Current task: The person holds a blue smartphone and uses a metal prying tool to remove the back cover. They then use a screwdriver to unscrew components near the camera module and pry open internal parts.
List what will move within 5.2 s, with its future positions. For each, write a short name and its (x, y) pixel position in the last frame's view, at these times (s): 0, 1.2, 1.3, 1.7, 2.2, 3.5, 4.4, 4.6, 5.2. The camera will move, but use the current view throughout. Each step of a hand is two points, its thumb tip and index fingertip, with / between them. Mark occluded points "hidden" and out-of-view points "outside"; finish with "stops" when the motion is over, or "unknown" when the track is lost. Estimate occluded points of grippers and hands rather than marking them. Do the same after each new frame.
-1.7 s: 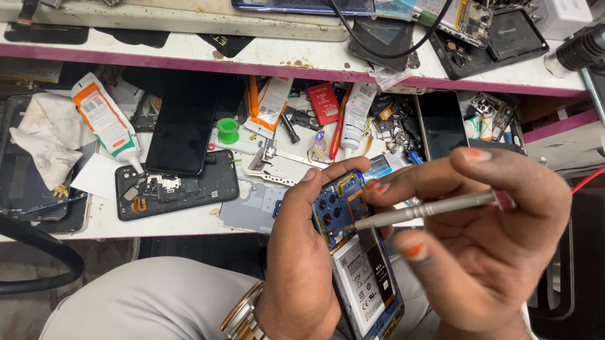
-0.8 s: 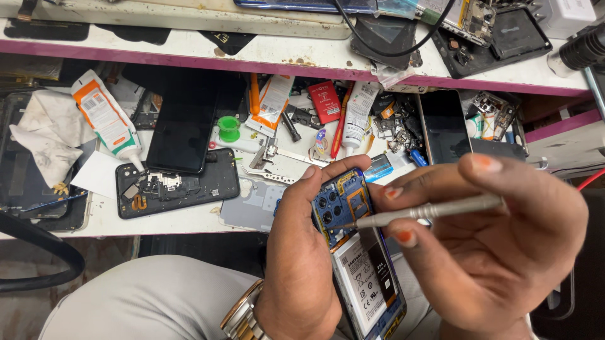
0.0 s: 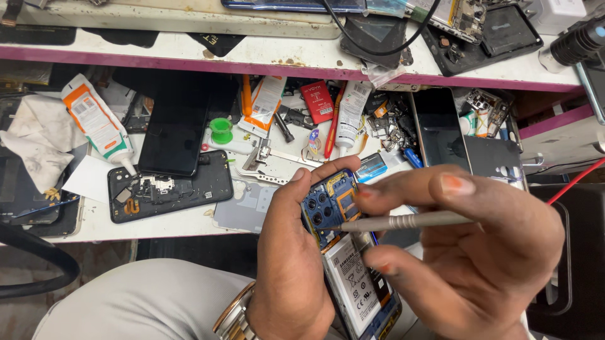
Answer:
blue smartphone with exposed battery: (350, 257) (354, 256) (353, 257) (356, 256) (362, 256) (372, 259) (364, 257) stops
silver screwdriver with red cap: (411, 221) (421, 219) (422, 218) (458, 211) (525, 169) (526, 174) (504, 182) (500, 185) (502, 190)
left hand: (294, 177)/(351, 164) (299, 178)/(360, 164) (300, 177)/(360, 162) (300, 176)/(362, 162) (295, 171)/(370, 155) (305, 176)/(394, 158) (292, 172)/(381, 152) (295, 171)/(384, 155) (297, 174)/(388, 162)
right hand: (386, 245)/(445, 189) (386, 228)/(479, 145) (384, 226)/(490, 151) (432, 215)/(505, 172) (529, 185)/(511, 184) (527, 175)/(506, 181) (443, 176)/(454, 164) (443, 181)/(448, 166) (458, 177)/(462, 173)

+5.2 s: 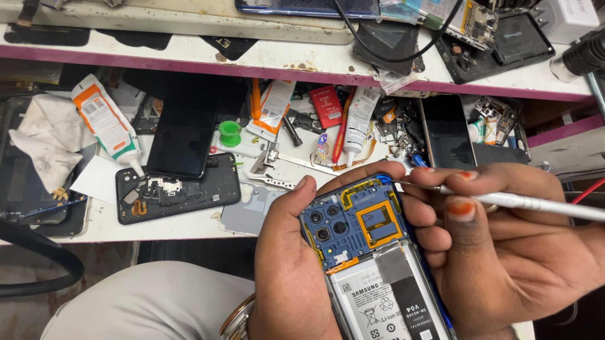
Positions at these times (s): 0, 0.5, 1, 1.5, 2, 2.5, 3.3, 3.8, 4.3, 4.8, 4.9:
silver screwdriver with red cap: (510, 200) (515, 210) (514, 207) (510, 207) (513, 195) (508, 180) (522, 169) (530, 172) (523, 175) (509, 177) (504, 173)
left hand: (305, 179)/(397, 169) (307, 177)/(403, 170) (307, 177)/(405, 169) (311, 179)/(405, 172) (327, 181)/(424, 178) (331, 188)/(418, 184) (324, 184)/(417, 183) (318, 186)/(417, 180) (320, 185)/(413, 181) (320, 182)/(422, 183) (321, 183)/(421, 181)
right hand: (466, 186)/(470, 182) (470, 198)/(478, 190) (463, 196)/(478, 175) (464, 191)/(478, 169) (477, 186)/(482, 180) (470, 183)/(472, 176) (499, 182)/(580, 123) (504, 184)/(592, 123) (490, 184)/(585, 142) (481, 185)/(567, 139) (485, 182)/(559, 130)

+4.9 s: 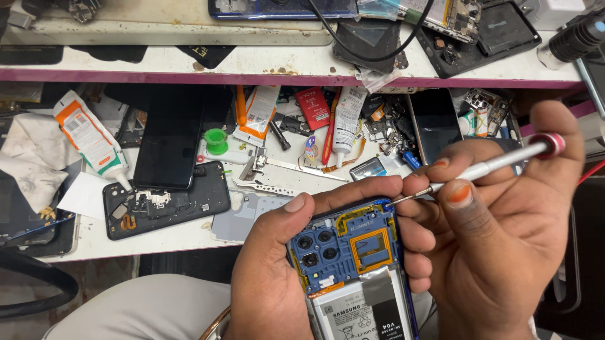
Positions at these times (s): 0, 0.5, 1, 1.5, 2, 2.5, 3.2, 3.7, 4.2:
blue smartphone with exposed battery: (354, 276) (352, 275) (352, 274) (350, 279) (357, 278) (347, 274) stops
silver screwdriver with red cap: (482, 169) (482, 167) (492, 175) (488, 175) (492, 175) (491, 180) (481, 190) (503, 157) (430, 179)
left hand: (296, 190)/(398, 182) (292, 190)/(396, 184) (292, 191)/(394, 181) (291, 194)/(394, 184) (304, 190)/(400, 188) (291, 189)/(385, 179) (293, 190)/(389, 176) (306, 191)/(375, 176) (319, 197)/(375, 206)
right hand: (462, 180)/(536, 121) (471, 179)/(537, 116) (463, 182)/(554, 138) (468, 182)/(552, 119) (470, 181)/(556, 134) (457, 184)/(452, 181) (444, 188)/(442, 183) (434, 190)/(432, 175) (377, 215)/(381, 199)

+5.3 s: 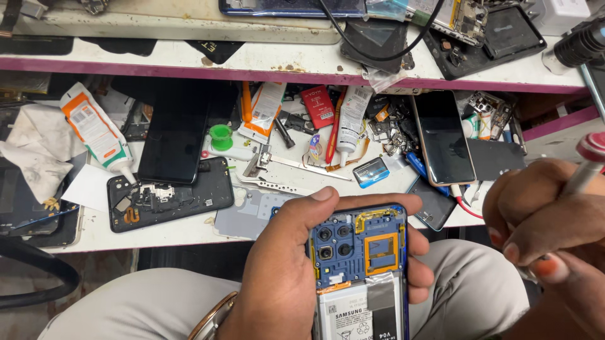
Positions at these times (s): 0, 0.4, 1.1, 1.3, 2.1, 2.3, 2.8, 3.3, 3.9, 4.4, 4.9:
silver screwdriver with red cap: (573, 189) (589, 188) (500, 185) (490, 196) (495, 204) (488, 205) (489, 197) (477, 200) (475, 195) (482, 199) (490, 191)
left hand: (324, 193)/(408, 204) (314, 190)/(399, 199) (317, 194)/(391, 204) (314, 191)/(391, 200) (317, 191)/(390, 196) (313, 194)/(381, 196) (322, 197)/(388, 205) (315, 196)/(380, 203) (319, 200)/(380, 208) stops
right hand: (539, 257)/(519, 252) (577, 260)/(530, 241) (462, 192)/(467, 161) (439, 190)/(448, 171) (472, 234)/(529, 185) (460, 209)/(517, 179) (462, 201)/(540, 139) (453, 197)/(466, 171) (433, 207)/(504, 136) (452, 205)/(522, 125) (463, 199)/(471, 183)

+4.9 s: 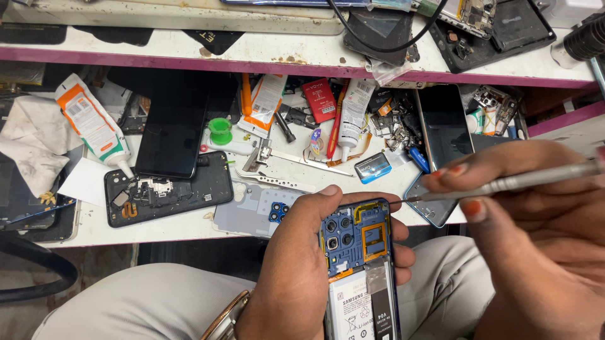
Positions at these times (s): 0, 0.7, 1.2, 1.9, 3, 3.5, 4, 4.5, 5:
blue smartphone with exposed battery: (359, 273) (165, 215) (199, 221) (313, 247) (127, 210) (139, 208) (274, 238) (289, 247) (229, 232)
silver screwdriver with red cap: (506, 183) (399, 141) stops
flat metal prying strip: (312, 163) (312, 163) (312, 163) (360, 157) (292, 208) (333, 151) (339, 179) hidden hidden
small round purple-labelled spool: (316, 144) (316, 144) (316, 144) hidden (249, 188) (295, 118) (296, 145) stops
left hand: (326, 192)/(391, 202) (9, 145)/(142, 91) (54, 152)/(169, 106) (219, 162)/(311, 133) outside/(60, 80) outside/(75, 79) (168, 151)/(268, 123) (208, 157)/(311, 143) (104, 138)/(222, 101)
right hand: (474, 193)/(482, 176) (384, 172)/(378, 153) (361, 184)/(361, 174) (404, 173)/(407, 173) (329, 218)/(333, 212) (369, 173)/(381, 171) (373, 189)/(378, 183) (351, 230)/(366, 221) (416, 219)/(409, 203)

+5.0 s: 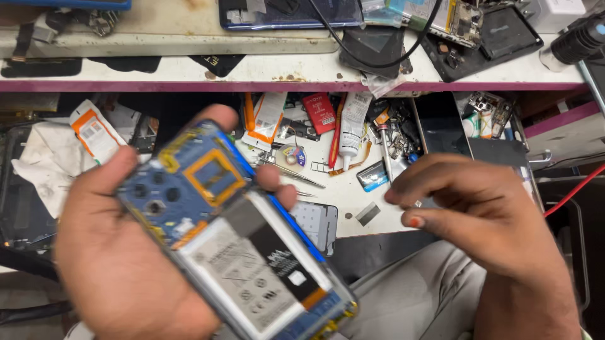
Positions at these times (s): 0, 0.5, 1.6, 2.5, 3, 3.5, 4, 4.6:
blue smartphone with exposed battery: (236, 236) (263, 240) (293, 251) (315, 257) (307, 252) (316, 258) (318, 255) (308, 252)
small grey metal blade: (368, 213) (367, 213) (378, 235) (396, 242) (384, 237) (396, 242) (399, 244) (379, 218)
left hand: (119, 154)/(225, 114) (155, 158)/(260, 119) (211, 159)/(323, 142) (241, 172)/(354, 165) (234, 170)/(339, 158) (243, 174)/(354, 169) (244, 173)/(354, 168) (227, 171)/(335, 151)
right hand: (415, 216)/(408, 201) (377, 221)/(377, 208) (389, 234)/(382, 228) (403, 243)/(401, 236) (398, 258)/(395, 253) (401, 257)/(395, 251) (408, 242)/(403, 238) (388, 211)/(376, 186)

